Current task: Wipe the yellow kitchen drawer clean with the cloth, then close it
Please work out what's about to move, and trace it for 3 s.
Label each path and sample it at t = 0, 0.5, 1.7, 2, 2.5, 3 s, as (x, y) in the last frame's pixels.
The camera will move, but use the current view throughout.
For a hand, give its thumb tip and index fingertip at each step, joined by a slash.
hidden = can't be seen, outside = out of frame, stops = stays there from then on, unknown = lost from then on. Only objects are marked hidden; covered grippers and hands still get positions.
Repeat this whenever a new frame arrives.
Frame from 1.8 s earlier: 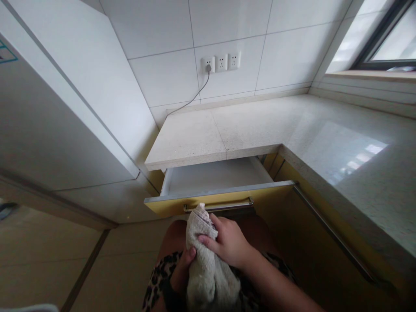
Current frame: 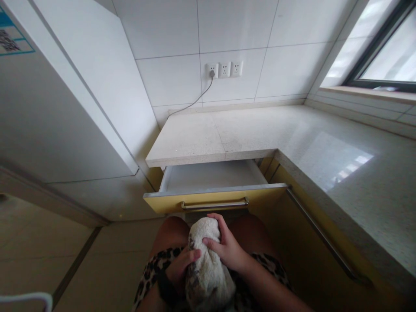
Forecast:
white patterned cloth: (208, 263) (152, 222) (185, 195) (202, 194) (191, 198) (189, 199)
left hand: (199, 251)/(211, 246) (156, 221)/(139, 209) (188, 207)/(185, 194) (201, 208)/(209, 195) (189, 209)/(196, 200) (189, 210)/(193, 199)
right hand: (205, 241)/(209, 217) (219, 226)/(217, 211) (218, 211)/(216, 203) stops

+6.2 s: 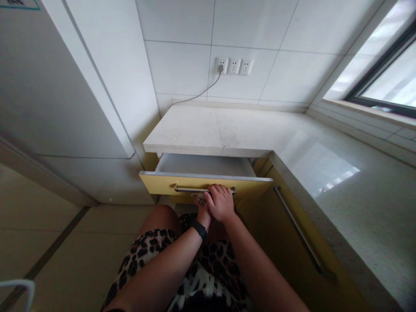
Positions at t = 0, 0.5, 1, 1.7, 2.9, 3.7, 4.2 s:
white patterned cloth: hidden hidden hidden (193, 175) (145, 178) stops

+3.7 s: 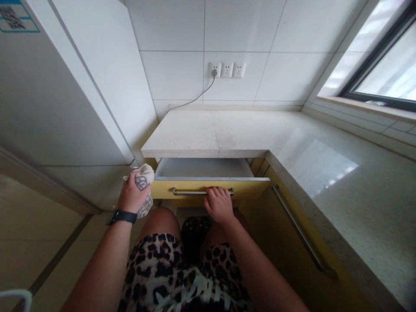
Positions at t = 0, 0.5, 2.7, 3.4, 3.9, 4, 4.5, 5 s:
white patterned cloth: (144, 184) (143, 184) (146, 183) (166, 182) (161, 184) (161, 184) (171, 181) (188, 179)
left hand: (149, 185)/(141, 174) (149, 185)/(141, 174) (152, 183)/(143, 174) (171, 187)/(165, 175) (165, 184)/(160, 174) (165, 185)/(159, 174) (176, 188)/(171, 176) (191, 190)/(188, 178)

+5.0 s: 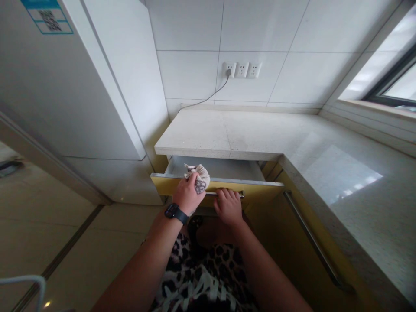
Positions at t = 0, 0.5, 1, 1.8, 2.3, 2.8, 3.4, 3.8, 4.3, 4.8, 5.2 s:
white patterned cloth: (200, 179) (200, 179) (168, 181) (165, 181) (166, 182) (149, 183) (198, 178) (222, 181) stops
left hand: (202, 190)/(200, 177) (201, 190)/(199, 177) (173, 184)/(167, 172) (171, 184)/(164, 172) (171, 184)/(164, 172) (154, 182)/(143, 173) (198, 189)/(198, 177) (224, 194)/(224, 182) stops

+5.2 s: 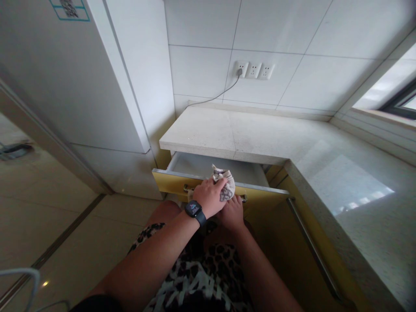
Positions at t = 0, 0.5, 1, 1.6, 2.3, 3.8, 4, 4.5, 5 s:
white patterned cloth: (224, 183) (224, 184) (224, 184) (224, 185) (224, 184) (213, 181) (204, 180) (184, 179) (182, 179)
left hand: (225, 196)/(226, 183) (225, 197)/(226, 184) (224, 197)/(226, 184) (224, 199)/(226, 184) (224, 199)/(226, 185) (213, 194)/(214, 181) (203, 192)/(205, 178) (185, 186)/(184, 172) (184, 185)/(182, 171)

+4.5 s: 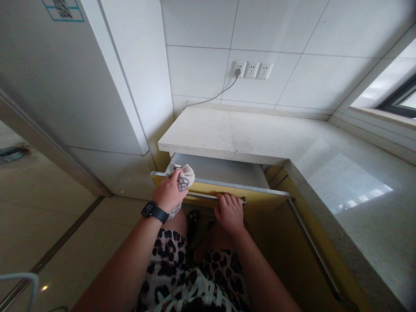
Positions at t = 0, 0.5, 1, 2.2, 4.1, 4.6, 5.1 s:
white patterned cloth: (183, 181) (181, 181) (176, 181) (200, 180) (185, 203) (189, 206) (193, 210)
left hand: (185, 188)/(184, 174) (183, 187)/(181, 173) (180, 184)/(176, 171) (199, 191)/(198, 177) (184, 196)/(177, 192) unknown

